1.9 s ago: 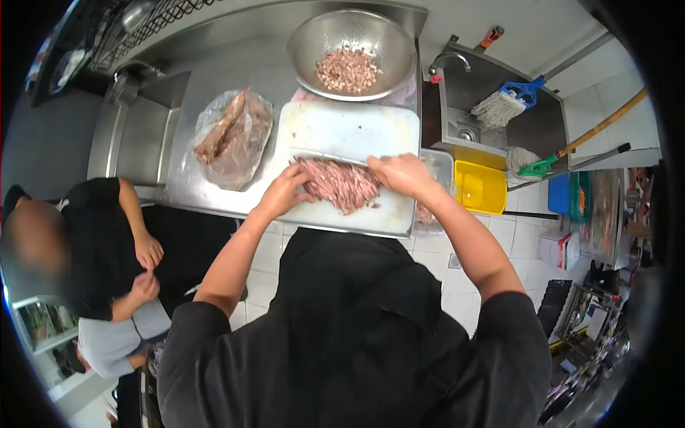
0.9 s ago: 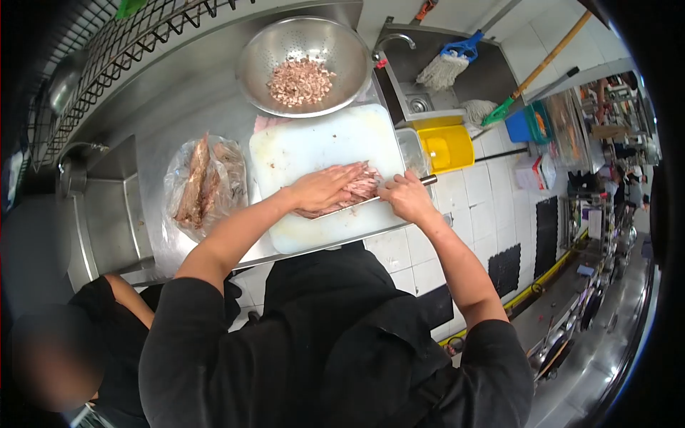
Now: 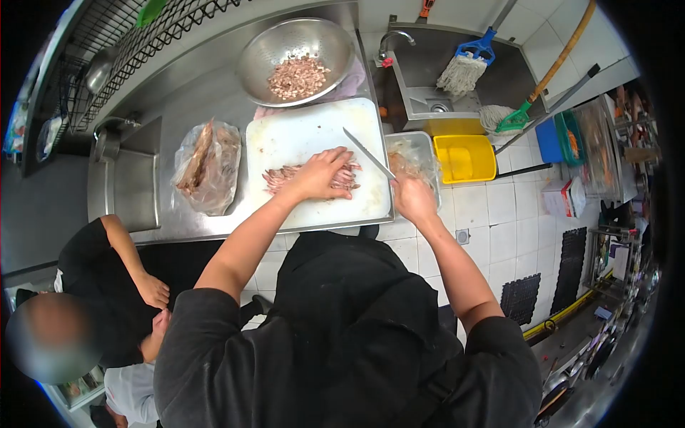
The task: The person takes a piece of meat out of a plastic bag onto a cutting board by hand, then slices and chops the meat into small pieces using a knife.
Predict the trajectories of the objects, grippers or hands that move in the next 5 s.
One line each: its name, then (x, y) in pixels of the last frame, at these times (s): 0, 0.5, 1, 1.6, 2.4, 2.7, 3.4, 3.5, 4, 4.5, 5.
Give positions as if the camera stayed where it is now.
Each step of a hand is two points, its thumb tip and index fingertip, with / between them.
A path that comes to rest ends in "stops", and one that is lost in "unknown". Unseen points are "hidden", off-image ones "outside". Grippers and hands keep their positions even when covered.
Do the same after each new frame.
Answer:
kitchen knife: (377, 164) (367, 163) (356, 153) (355, 168) (356, 164) (348, 171) (349, 157) (350, 157) (358, 165) (347, 170) (342, 172)
left hand: (348, 183)/(348, 153) (349, 185)/(348, 154) (348, 177)/(353, 161) (338, 168)/(343, 162) (340, 162)/(344, 159) (339, 164)/(342, 161) (335, 168)/(342, 160) (332, 171)/(339, 158) (339, 191)/(338, 156) (335, 179)/(337, 156) (335, 171)/(337, 166)
right hand: (394, 180)/(397, 182) (377, 188)/(382, 184) (361, 178)/(367, 175) (360, 191)/(366, 187) (363, 190)/(370, 186) (352, 204)/(358, 199) (352, 177)/(362, 177) (353, 178)/(363, 180) (357, 191)/(366, 193) (354, 199)/(361, 197) (346, 207)/(351, 200)

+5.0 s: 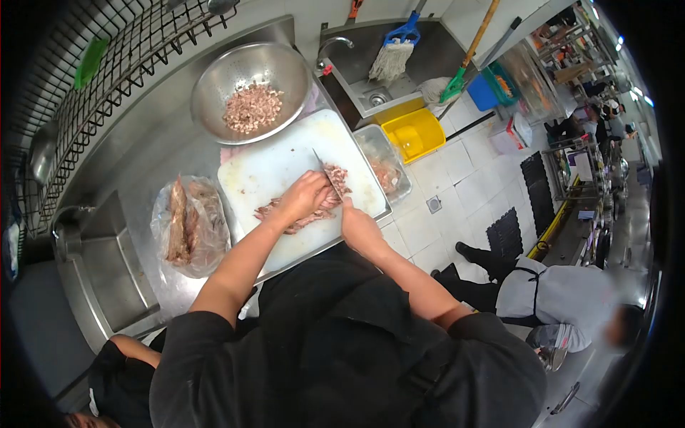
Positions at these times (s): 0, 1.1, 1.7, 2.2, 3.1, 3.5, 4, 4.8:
kitchen knife: (334, 185) (330, 191) (320, 181) (329, 202) (321, 199) (320, 182) (311, 185) (316, 191)
left hand: (327, 187)/(327, 182) (319, 189)/(320, 185) (316, 188)/(316, 184) (313, 190)/(314, 186) (310, 191)/(310, 188) (305, 187)/(305, 184) (305, 190)/(305, 187) (310, 206)/(308, 196)
right hand: (350, 216)/(350, 208) (349, 223)/(348, 216) (336, 208)/(337, 198) (347, 232)/(347, 223) (339, 228)/(340, 219) (338, 209)/(339, 202) (329, 210)/(329, 202) (331, 216)/(334, 210)

